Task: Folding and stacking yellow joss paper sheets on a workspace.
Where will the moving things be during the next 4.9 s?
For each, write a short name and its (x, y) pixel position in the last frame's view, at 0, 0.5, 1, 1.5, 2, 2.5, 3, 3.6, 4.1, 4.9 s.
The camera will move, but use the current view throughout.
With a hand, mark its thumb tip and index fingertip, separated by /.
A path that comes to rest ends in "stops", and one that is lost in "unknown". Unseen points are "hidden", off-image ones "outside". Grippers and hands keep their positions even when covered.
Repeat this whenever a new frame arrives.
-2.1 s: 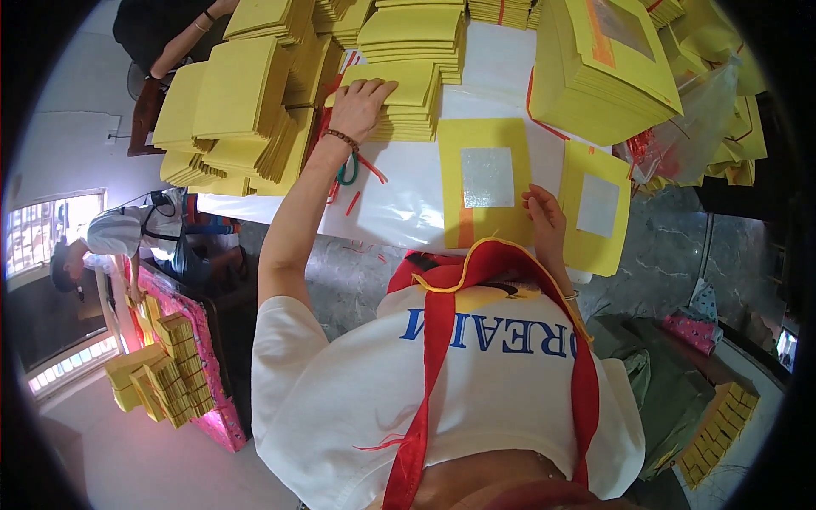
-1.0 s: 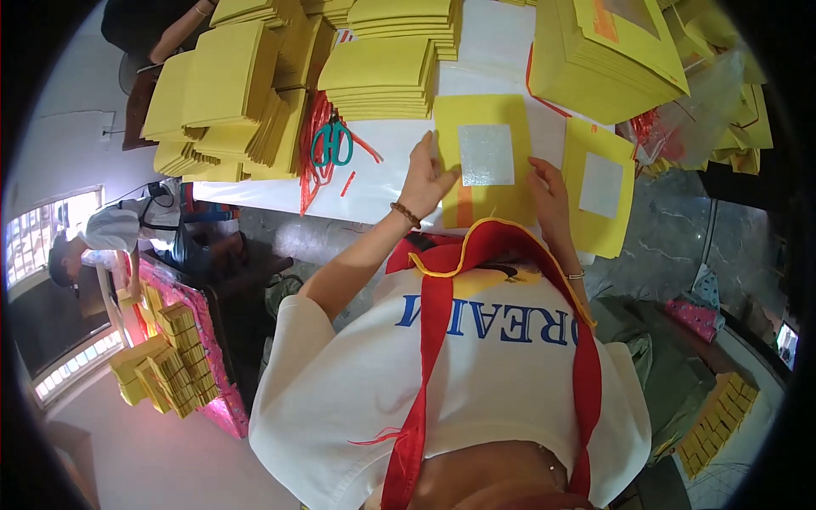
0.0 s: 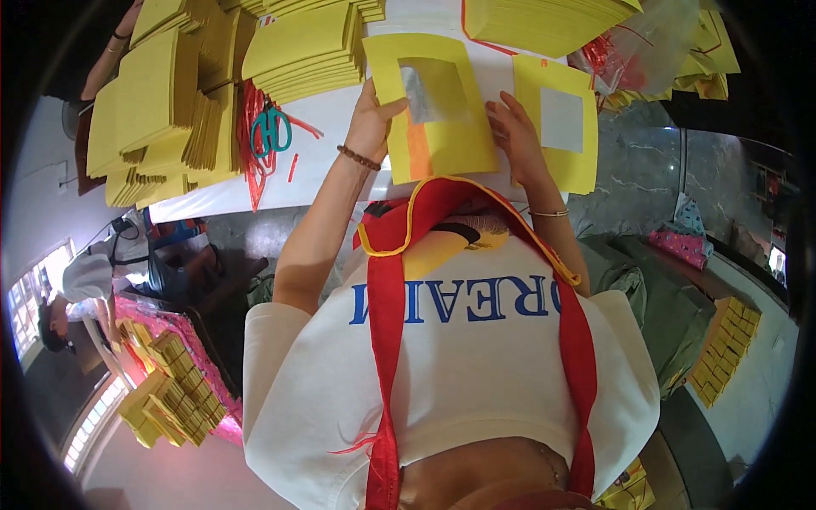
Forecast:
yellow joss paper stack with silver foil square: (431, 102) (453, 86) (442, 85) (434, 83) (401, 92) (407, 89) (407, 83) (407, 86) (421, 83) (424, 88)
left hand: (408, 104)/(398, 70) (393, 69)/(388, 53) (408, 85)/(419, 70) (441, 101)/(443, 81) (442, 102)/(439, 85) (437, 97)/(436, 83) (440, 97)/(435, 79) (424, 95)/(437, 69) (428, 96)/(433, 69) (428, 97)/(420, 69)
right hand: (496, 109)/(494, 97) (493, 122)/(468, 106) (460, 108)/(459, 87) (478, 82)/(451, 71) (470, 90)/(441, 76) (467, 90)/(437, 82) (463, 89)/(433, 80) (471, 90)/(436, 77) (465, 92)/(444, 84) (447, 91)/(426, 86)

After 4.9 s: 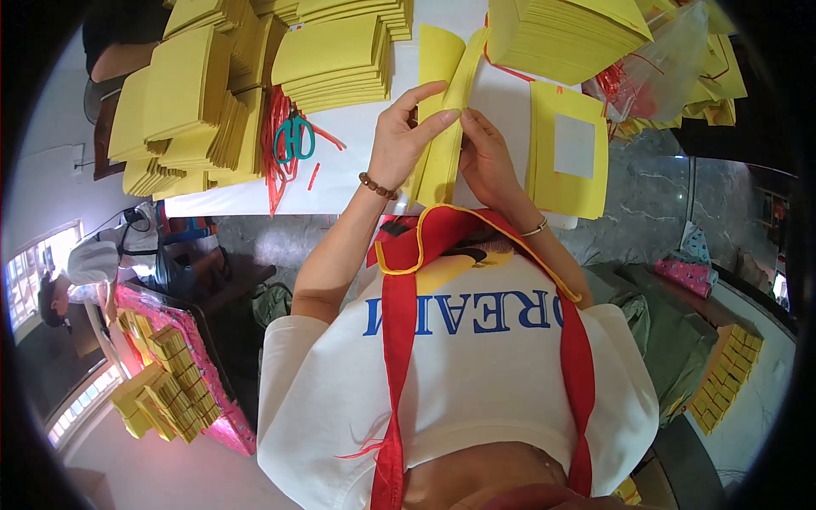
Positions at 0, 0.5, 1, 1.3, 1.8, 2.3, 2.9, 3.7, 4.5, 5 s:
left hand: (449, 118)/(443, 91) (448, 118)/(442, 87) (428, 107)/(429, 105) (425, 108)/(429, 95) (445, 114)/(440, 95) (433, 106)/(437, 107) (431, 110)/(432, 110) (430, 114)/(434, 95) (448, 132)/(442, 91) (422, 118)/(428, 88)

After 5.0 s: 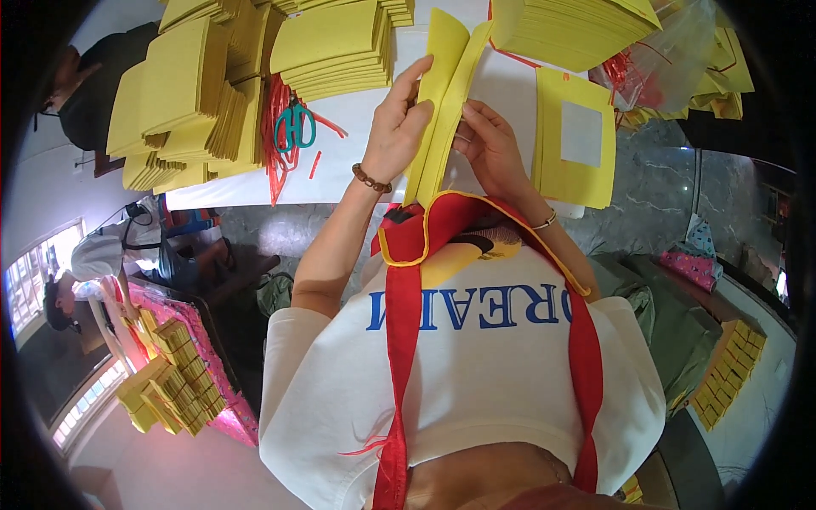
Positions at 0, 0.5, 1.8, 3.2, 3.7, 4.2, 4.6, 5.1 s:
yellow joss paper stack with silver foil square: (442, 102) (448, 103) (442, 103) (448, 119) stops
yellow joss paper stack with silver foil square: (579, 136) (579, 136) (579, 136) (569, 137) (568, 137) (554, 136) (555, 142) (544, 137)
left hand: (425, 104)/(431, 73) (462, 120)/(449, 78) (426, 104)/(434, 78) (409, 118)/(390, 88) (537, 157)/(536, 124) (520, 151)/(519, 129) (560, 150)/(558, 128) (556, 141)/(553, 136)
right hand: (469, 107)/(452, 103) (471, 106)/(454, 102) (469, 111)/(449, 103) (607, 149)/(613, 138) (598, 152)/(605, 144) (588, 158)/(594, 143) (578, 165)/(582, 143) (559, 152)/(561, 136)

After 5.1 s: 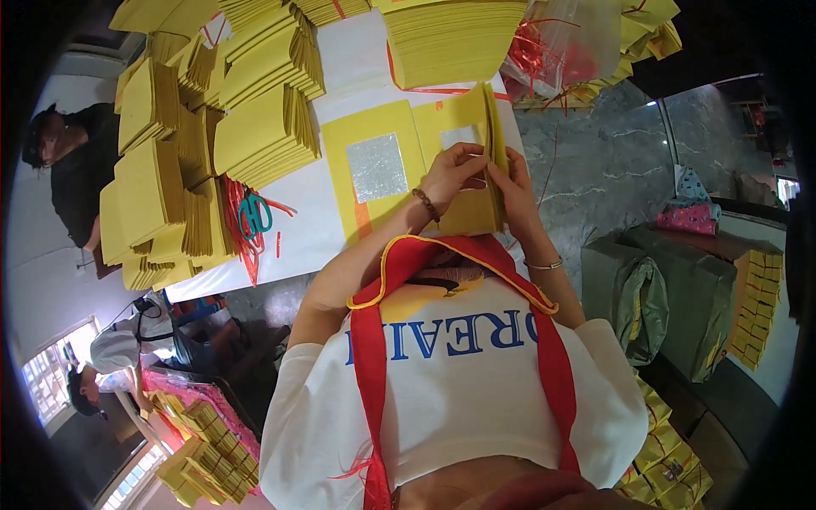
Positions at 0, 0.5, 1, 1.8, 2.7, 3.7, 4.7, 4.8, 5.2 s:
yellow joss paper stack with silver foil square: (469, 158) (461, 157) (458, 158) (455, 159) (459, 157) (452, 159) (462, 161) stops
left hand: (482, 157)/(482, 152) (478, 158)/(480, 151) (473, 154)/(469, 138) (474, 149)/(467, 137) (471, 147)/(466, 137) (476, 150)/(460, 138) (443, 160)/(429, 129) (433, 162)/(419, 131) (346, 178)/(307, 165)
right hand: (489, 167)/(489, 149) (497, 160)/(486, 144) (484, 164)/(479, 144) (475, 168)/(477, 143) (490, 155)/(480, 143) (480, 164)/(472, 148) (502, 146)/(484, 140) (505, 146)/(483, 143) (497, 154)/(489, 146)

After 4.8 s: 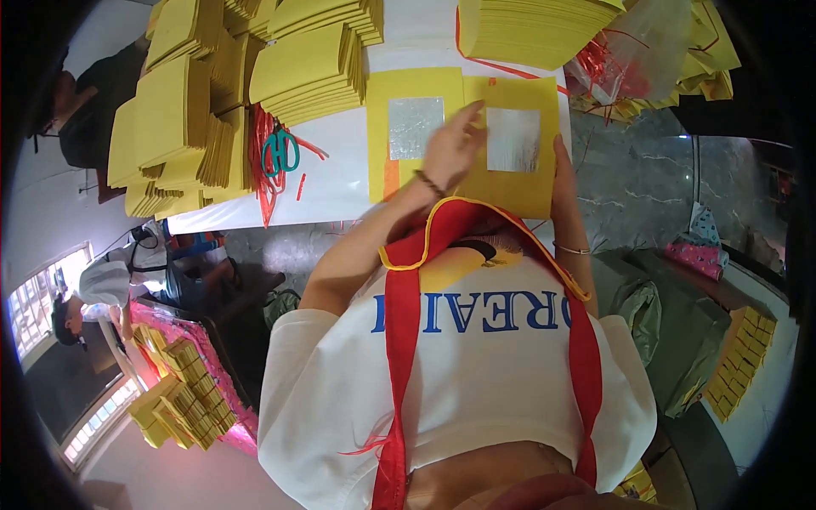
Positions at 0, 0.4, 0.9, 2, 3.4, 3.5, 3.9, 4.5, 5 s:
yellow joss paper stack with silver foil square: (414, 133) (419, 131) (415, 123) (445, 122) (430, 104) (438, 99) (436, 113) (441, 118) (433, 117)
left hand: (485, 136)/(476, 102) (388, 132)/(348, 111) (386, 127)/(382, 111) (413, 128)/(410, 110) (412, 127)/(405, 92) (425, 130)/(422, 92) (479, 157)/(461, 109) (456, 131)/(448, 101) (417, 112)/(428, 104)
right hand: (556, 139)/(533, 130) (546, 145)/(538, 134) (551, 151)/(544, 138) (487, 134)/(475, 119) (481, 112)/(498, 82) (469, 119)/(481, 87) (484, 112)/(447, 114) (489, 111)/(452, 104) (457, 104)/(449, 86)

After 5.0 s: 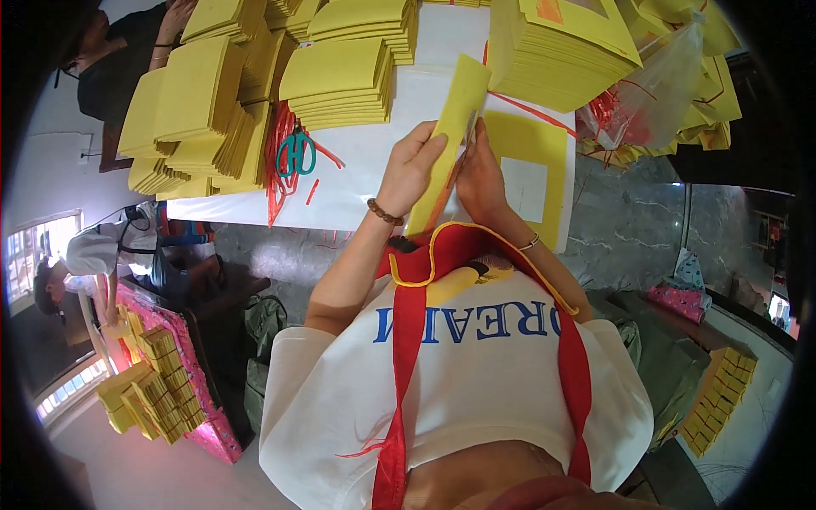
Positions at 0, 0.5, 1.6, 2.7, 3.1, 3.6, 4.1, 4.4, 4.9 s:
yellow joss paper stack with silver foil square: (453, 143) (459, 136) (453, 133) (471, 132) (467, 138) (460, 141) stops
left hand: (442, 136)/(452, 130) (426, 146)/(417, 110) (422, 147)/(416, 122) (473, 166)/(458, 124) (465, 159)/(451, 124) (469, 171)/(449, 126) (466, 171)/(452, 129) stops
right hand: (478, 134)/(469, 116) (495, 143)/(506, 116) (491, 146)/(495, 127) (483, 143)/(472, 128) (486, 138)/(472, 128) (478, 140)/(467, 131) (473, 143)/(468, 131) (470, 148)/(469, 131) (469, 149)/(467, 135)

